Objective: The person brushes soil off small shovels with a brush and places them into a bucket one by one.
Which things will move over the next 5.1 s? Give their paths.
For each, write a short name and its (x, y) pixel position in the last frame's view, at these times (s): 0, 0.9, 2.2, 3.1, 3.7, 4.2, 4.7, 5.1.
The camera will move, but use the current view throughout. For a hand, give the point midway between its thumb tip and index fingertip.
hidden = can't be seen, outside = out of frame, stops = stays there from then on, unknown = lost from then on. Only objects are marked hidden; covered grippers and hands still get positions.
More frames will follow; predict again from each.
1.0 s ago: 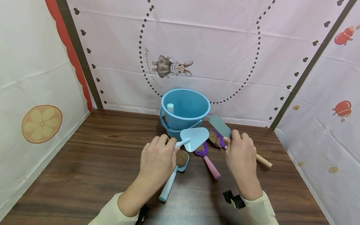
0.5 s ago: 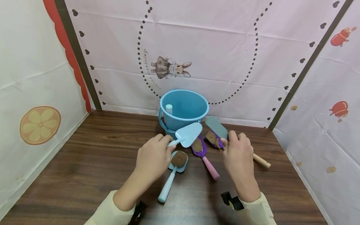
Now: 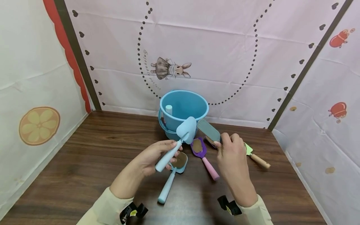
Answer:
gray-green brush: (213, 134) (193, 142) (213, 132) (193, 143) (202, 137) (213, 132) (201, 139) (218, 131)
right hand: (210, 142) (192, 148) (207, 141) (194, 150) (200, 146) (208, 141) (199, 147) (215, 139)

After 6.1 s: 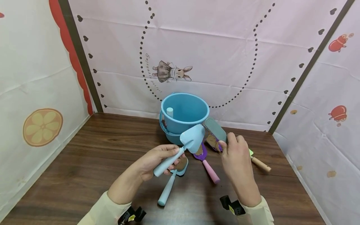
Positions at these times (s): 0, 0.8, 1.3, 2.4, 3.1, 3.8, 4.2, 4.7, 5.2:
light blue pointed trowel: (182, 150) (179, 113) hidden hidden (178, 111) stops
light blue rounded shovel: (173, 177) (173, 177) (173, 177) (173, 177) (173, 177) (173, 177) (174, 176) (174, 175) (172, 165)
left hand: (174, 152) (168, 115) (174, 108) (175, 111) (158, 128) (162, 157) (164, 185) (162, 183) (160, 169)

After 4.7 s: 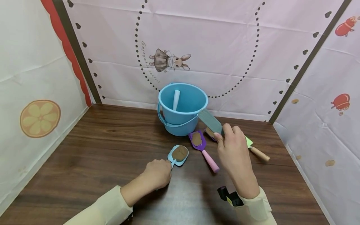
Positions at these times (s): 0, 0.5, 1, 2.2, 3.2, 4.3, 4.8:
light blue rounded shovel: (173, 164) (170, 154) (175, 133) (180, 135) (178, 136) stops
gray-green brush: (214, 125) (212, 125) (208, 127) (201, 130) (205, 128) (211, 125) (209, 127)
left hand: (161, 172) (158, 159) (162, 137) (169, 140) stops
right hand: (211, 133) (210, 133) (205, 136) (201, 137) (204, 135) stops

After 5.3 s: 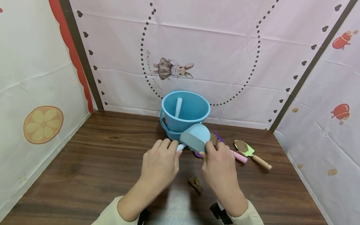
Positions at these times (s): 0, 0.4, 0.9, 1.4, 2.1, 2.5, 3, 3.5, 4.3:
gray-green brush: (198, 144) (211, 135) (212, 135) (207, 138) (209, 137) (223, 131) (221, 131) (220, 131) (196, 142)
right hand: (198, 152) (207, 145) (209, 144) (204, 147) (207, 146) (220, 140) (219, 141) (217, 140) (196, 150)

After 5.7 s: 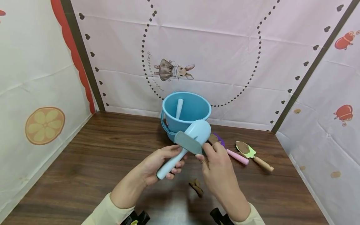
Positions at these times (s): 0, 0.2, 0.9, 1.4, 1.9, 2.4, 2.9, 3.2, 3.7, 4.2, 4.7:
light blue rounded shovel: (184, 151) (184, 151) (184, 151) (185, 151) (186, 152) (185, 153) (184, 152) (186, 152) (186, 152) (184, 148) (179, 120)
gray-green brush: (193, 146) (203, 139) (202, 140) (196, 145) (215, 133) (216, 133) (203, 140) (225, 131) stops
left hand: (178, 150) (177, 153) (177, 152) (177, 151) (177, 154) (176, 155) (175, 154) (176, 155) (175, 154) (175, 151) (168, 123)
right hand: (191, 154) (201, 146) (200, 147) (198, 151) (212, 143) (211, 142) (202, 148) (221, 139) stops

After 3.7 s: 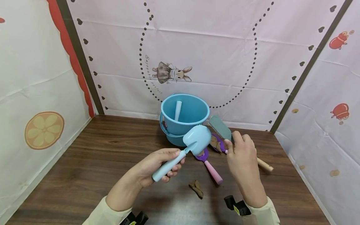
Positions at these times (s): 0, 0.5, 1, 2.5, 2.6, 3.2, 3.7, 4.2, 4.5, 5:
light blue rounded shovel: (183, 153) (182, 150) (176, 122) (179, 118) (180, 118) (180, 115) stops
left hand: (174, 156) (173, 153) (167, 125) (174, 114) (175, 113) (175, 112) (173, 127) (173, 144) (176, 148) (194, 168)

